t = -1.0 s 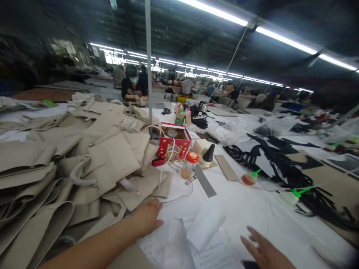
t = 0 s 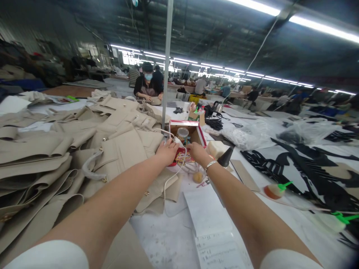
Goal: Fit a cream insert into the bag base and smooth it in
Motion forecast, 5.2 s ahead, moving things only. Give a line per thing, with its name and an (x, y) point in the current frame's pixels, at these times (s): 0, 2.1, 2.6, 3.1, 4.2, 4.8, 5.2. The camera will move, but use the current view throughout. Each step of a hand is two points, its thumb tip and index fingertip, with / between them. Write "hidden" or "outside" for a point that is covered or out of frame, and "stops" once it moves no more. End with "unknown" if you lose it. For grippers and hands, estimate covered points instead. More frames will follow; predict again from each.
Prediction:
white notepad: (213, 233) (213, 233) (213, 233) (213, 233) (213, 233) outside outside
yellow plastic scraper: hidden (173, 181) (166, 231) outside outside hidden hidden
black pen: hidden hidden hidden (200, 197) outside outside hidden
left hand: (174, 152)/(179, 144) (171, 175)/(173, 176) unknown
right hand: (190, 150)/(186, 150) (179, 180)/(177, 181) (181, 168)/(184, 166) (206, 200)/(203, 199) outside outside unknown

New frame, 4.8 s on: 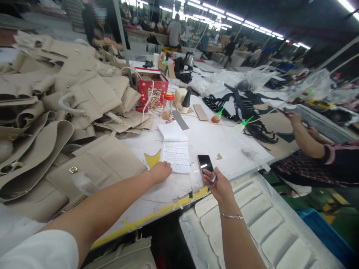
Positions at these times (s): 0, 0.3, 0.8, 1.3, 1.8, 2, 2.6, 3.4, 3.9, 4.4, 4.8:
white notepad: (176, 151) (175, 158) (175, 157) (173, 158) (174, 159) stops
black pen: (213, 180) (218, 228) (213, 225) (203, 184) (194, 192) (193, 193) (192, 188) (193, 188) (191, 156) (188, 154) (192, 151)
left hand: (166, 172)/(169, 175) (169, 183)/(172, 173) (166, 169)/(165, 170) (164, 170)/(165, 172) (165, 169)/(166, 170) (165, 168)/(166, 170) (169, 155)/(169, 155) (168, 156)/(170, 149) (174, 182)/(174, 170) (174, 185)/(173, 173) (170, 187)/(171, 175)
right hand: (213, 167)/(211, 172) (218, 202)/(213, 207) (216, 207)/(213, 216) (204, 178)/(198, 175) (189, 190)/(190, 181) (190, 190)/(191, 182) (189, 185)/(190, 180) (189, 185)/(189, 183) (188, 153)/(184, 151) (183, 151)/(181, 152) (185, 148)/(184, 150)

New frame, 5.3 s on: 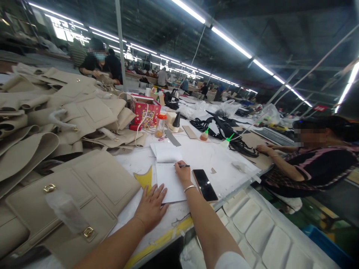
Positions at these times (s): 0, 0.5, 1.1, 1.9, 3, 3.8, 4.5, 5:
black pen: (183, 166) (183, 166) (184, 166) (184, 165) (188, 165) (192, 167) (183, 168) (181, 168)
right hand: (177, 164)/(176, 166) (177, 164)/(176, 166) (177, 164)/(176, 166) (178, 164)/(177, 167) (184, 160)/(182, 160) (185, 162)/(183, 162) (178, 165)/(176, 166) (177, 165)/(174, 167)

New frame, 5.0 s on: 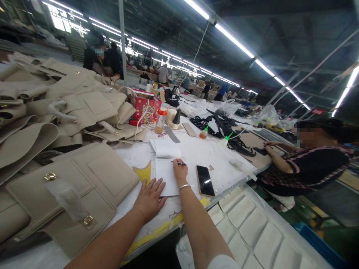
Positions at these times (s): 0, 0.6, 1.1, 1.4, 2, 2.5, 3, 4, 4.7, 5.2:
black pen: (180, 164) (180, 165) (181, 164) (186, 164) (169, 163) stops
right hand: (176, 161)/(173, 162) (177, 161)/(174, 164) (177, 160)/(174, 163) (183, 158)/(180, 158) (164, 161)/(162, 163) (162, 161)/(161, 164) (163, 161)/(161, 164) stops

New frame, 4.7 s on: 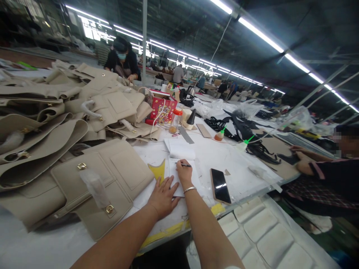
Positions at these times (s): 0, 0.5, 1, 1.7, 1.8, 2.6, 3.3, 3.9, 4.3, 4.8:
black pen: (185, 165) (184, 165) (190, 165) (201, 151) stops
black smartphone: (220, 185) (220, 185) (220, 185) hidden hidden (219, 179) (204, 157) (206, 171) (207, 176) (202, 172)
left hand: (180, 197)/(179, 184) (179, 198)/(178, 184) (180, 198)/(179, 184) (180, 197)/(179, 182) (179, 197)/(178, 182) (171, 234)/(176, 213) (164, 233)/(168, 216) (165, 238)/(166, 219) (163, 236)/(167, 217) (162, 232)/(168, 214)
right hand: (180, 162)/(178, 165) (180, 162)/(178, 165) (184, 161)/(182, 163) (203, 149)/(198, 143) (206, 148)/(202, 140) (218, 191)/(229, 185) (202, 165)/(211, 161) (206, 184)/(214, 178) (207, 166)/(208, 164) (200, 159)/(203, 160)

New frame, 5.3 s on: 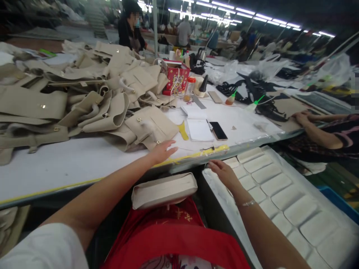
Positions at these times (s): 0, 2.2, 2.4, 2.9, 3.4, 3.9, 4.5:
yellow plastic scraper: (182, 130) hidden (184, 135) (228, 219) (201, 197) (202, 196) (205, 193)
beige handbag with cream base: (164, 191) (170, 200) (169, 201) (167, 201) (168, 201) (173, 201) (177, 199)
left hand: (176, 149)/(175, 144) (191, 210)/(192, 191) (195, 218)/(193, 190) (202, 222)/(200, 192) (200, 206)/(194, 190) (202, 180)/(198, 188) (202, 183)/(198, 188)

